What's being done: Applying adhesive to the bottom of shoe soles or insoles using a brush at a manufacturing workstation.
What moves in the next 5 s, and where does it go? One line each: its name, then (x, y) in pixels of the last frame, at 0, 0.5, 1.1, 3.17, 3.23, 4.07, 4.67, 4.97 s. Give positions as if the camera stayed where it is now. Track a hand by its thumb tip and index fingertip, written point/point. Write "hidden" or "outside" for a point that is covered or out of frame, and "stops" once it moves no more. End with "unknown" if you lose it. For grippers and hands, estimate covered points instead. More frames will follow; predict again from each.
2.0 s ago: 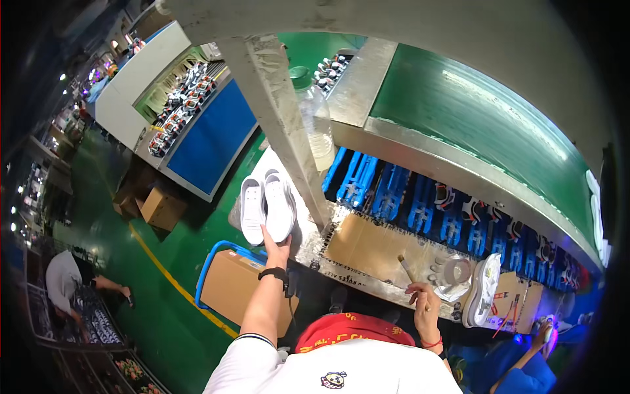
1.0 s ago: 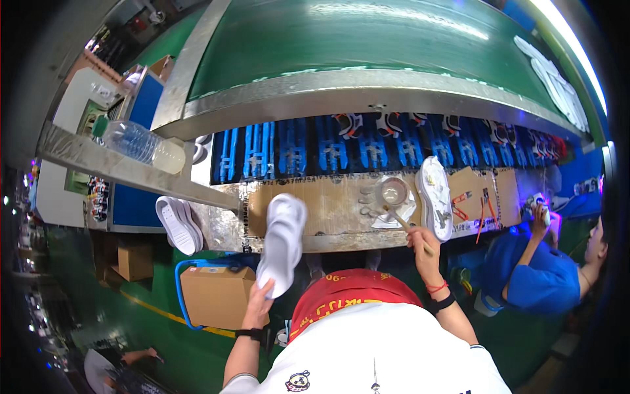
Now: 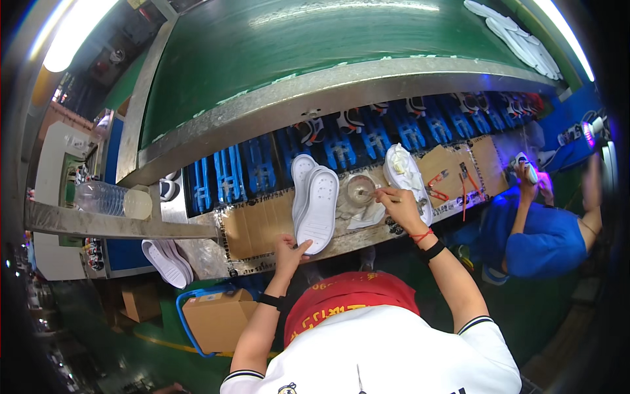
wooden-handled glue brush: (382, 194) (384, 192) (401, 212) (509, 220) (503, 220) (380, 226) (392, 227) (393, 230)
white shoe sole: (318, 210) (281, 216) (282, 183) hidden hidden (472, 23) stops
white shoe sole: (163, 263) (163, 263) (163, 263) (163, 263) (163, 263) (163, 261) (243, 245) (272, 212)
left hand: (307, 240)/(289, 234) (305, 253)/(295, 230) (308, 227)/(296, 211) (478, 50)/(472, 49) (477, 68)/(466, 60) (180, 275)/(187, 278) (260, 274)/(260, 267) (281, 240)/(273, 238)
right hand: (380, 195)/(378, 194) (382, 190)/(379, 193) (416, 209)/(404, 207) (529, 239)/(518, 228) (523, 235)/(511, 224) (404, 223)/(390, 221) (411, 222)/(398, 222) (411, 225)/(398, 225)

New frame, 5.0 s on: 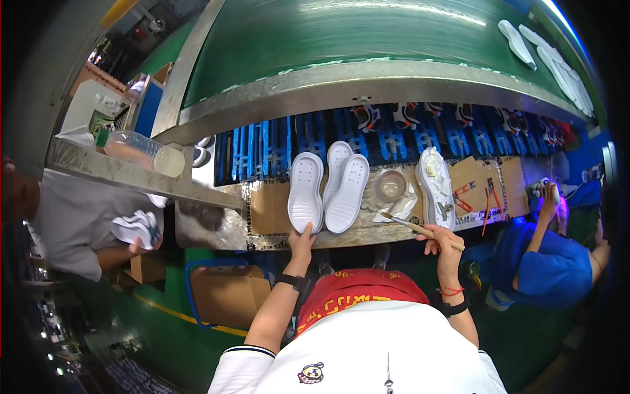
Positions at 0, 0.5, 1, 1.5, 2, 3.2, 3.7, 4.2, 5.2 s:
wooden-handled glue brush: (421, 230) (417, 234) (407, 247) (417, 245) (426, 244) (501, 244) (456, 239) (421, 250) (436, 245)
white shoe sole: (305, 193) (299, 190) (336, 177) (342, 174) hidden (518, 44) stops
white shoe sole: (346, 193) (346, 193) (346, 193) (346, 193) (346, 193) (346, 193) (354, 197) (340, 174) (362, 172)
left hand: (306, 223)/(299, 220) (288, 217)/(284, 206) (338, 226)/(329, 207) (343, 226)/(335, 206) unknown
right hand: (439, 228)/(427, 226) (433, 232)/(421, 230) (422, 247)/(410, 243) (430, 243)/(419, 242) (436, 242)/(426, 241) (519, 257)/(508, 244) (476, 244)/(462, 235) (437, 248)/(425, 244) (445, 242)/(436, 239)

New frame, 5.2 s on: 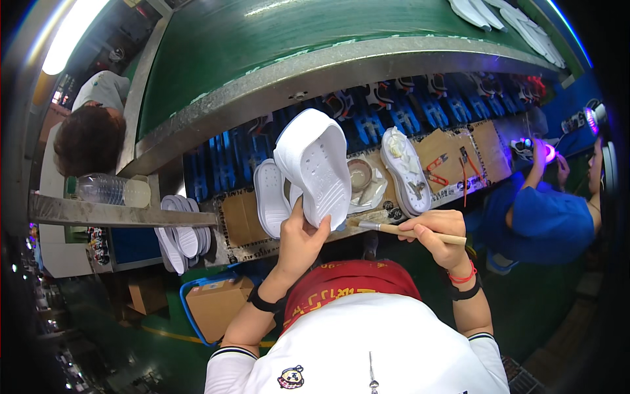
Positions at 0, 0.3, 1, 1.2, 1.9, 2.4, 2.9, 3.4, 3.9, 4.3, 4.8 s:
wooden-handled glue brush: (406, 231) (399, 227) (494, 212) (442, 201) (376, 177) (379, 176) (387, 213) (375, 229) (384, 225) (409, 217) (486, 209)
white shoe sole: (316, 169) (317, 163) outside stops
white shoe sole: (271, 199) (271, 199) (271, 199) (271, 199) (271, 199) (270, 196) (265, 164) (272, 164) (277, 167) (306, 146) outside
left hand: (328, 216)/(317, 194) (330, 211)/(320, 189) (455, 33)/(408, 13) (392, 131)/(375, 100) (262, 218)/(256, 217) (257, 217)/(252, 213) (296, 222)/(283, 201) (301, 221)/(286, 198) (302, 223)/(288, 201) (321, 209)/(298, 182) (435, 53)/(392, 31)
right hand: (416, 226)/(405, 225) (411, 226)/(400, 225) (514, 227)/(499, 211) (455, 208)/(444, 199) (372, 177)/(372, 175) (378, 175)/(376, 176) (399, 208)/(386, 206) (378, 224)/(370, 225) (389, 220)/(380, 223) (425, 209)/(412, 209) (507, 218)/(492, 207)

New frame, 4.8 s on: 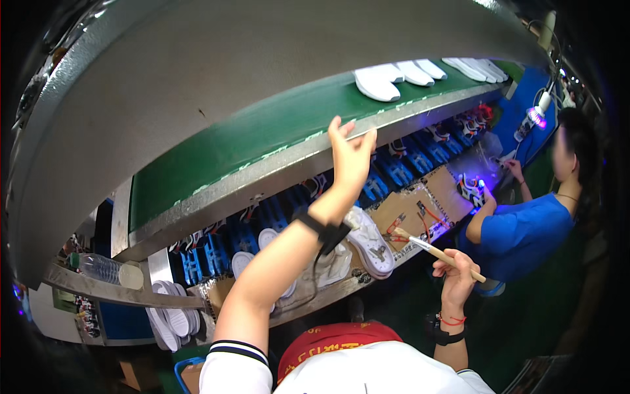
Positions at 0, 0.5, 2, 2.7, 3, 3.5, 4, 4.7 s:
wooden-handled glue brush: (439, 254) (382, 276) (351, 299) (429, 257) (408, 267) (356, 286) (333, 303) (340, 300)
white shoe sole: (269, 241) (269, 241) (268, 261) (333, 149) (337, 81) stops
white shoe sole: (242, 264) (242, 264) (242, 264) (242, 264) (242, 264) (249, 283) (250, 262) (259, 258)
left hand: (369, 137)/(333, 123) (277, 276)/(264, 269) (285, 300)/(266, 279) (336, 188)/(316, 165) (338, 147)/(324, 135) (249, 305)/(242, 299) (274, 300)/(263, 284) (278, 299)/(267, 282)
right hand: (460, 255)/(445, 250) (398, 269)/(384, 269) (359, 291)/(351, 294) (451, 255)/(436, 252) (426, 262)/(412, 260) (372, 277)/(359, 279) (339, 296)/(331, 297) (345, 292)/(338, 295)

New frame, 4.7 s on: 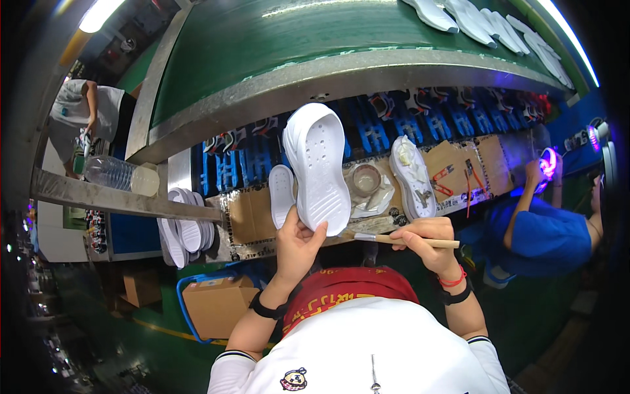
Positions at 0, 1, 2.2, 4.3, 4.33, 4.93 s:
wooden-handled glue brush: (400, 240) (470, 226) (391, 182) (484, 204) (485, 204) (429, 212)
white shoe sole: (318, 169) (427, 15) stops
white shoe sole: (337, 163) (337, 163) (305, 186) (391, 69) (398, 53) (403, 20)
left hand: (325, 224)/(315, 202) (420, 86)/(406, 75) (298, 224)/(298, 209) (396, 115)/(374, 94) (408, 88)/(385, 71) (209, 252)/(218, 257)
right hand: (408, 232)/(398, 233) (490, 231)/(476, 223) (391, 180)/(385, 180) (499, 210)/(484, 200) (507, 211)/(493, 200) (453, 208)/(437, 206)

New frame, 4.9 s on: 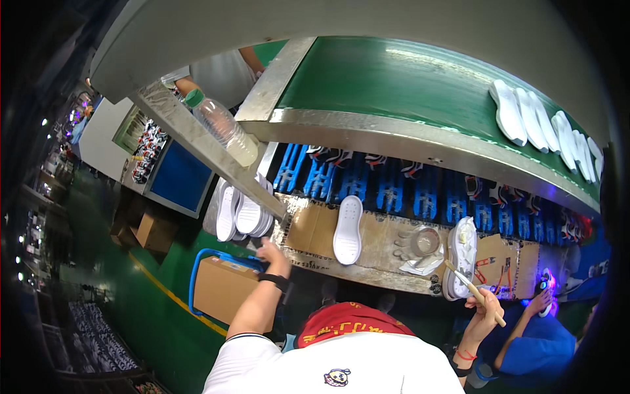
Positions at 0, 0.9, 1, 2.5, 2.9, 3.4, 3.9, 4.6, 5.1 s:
wooden-handled glue brush: (474, 292) (441, 291) (440, 292) (429, 295) (428, 297) (436, 293) (495, 304) (454, 295) (440, 294)
white shoe sole: (250, 211) (253, 248) (259, 251) (395, 220) (400, 220) (402, 220) (477, 172) (499, 115) (499, 115)
stack of white shoe soles: (258, 213) (266, 248) (272, 252) hidden hidden hidden (417, 236) stops
left hand: (261, 238)/(265, 246) (261, 273)/(258, 260) (268, 278)/(265, 265) (383, 261)/(384, 237) (388, 261)/(387, 236) (388, 261)/(388, 237) (466, 214)/(460, 186) (333, 250)/(322, 236) (340, 259)/(342, 239)
right hand: (493, 296)/(482, 289) (456, 293)/(445, 288) (456, 292)/(444, 288) (438, 294)/(430, 289) (437, 294)/(429, 292) (444, 291)/(437, 290) (505, 313)/(497, 302) (468, 297)/(458, 291) (451, 292)/(441, 288)

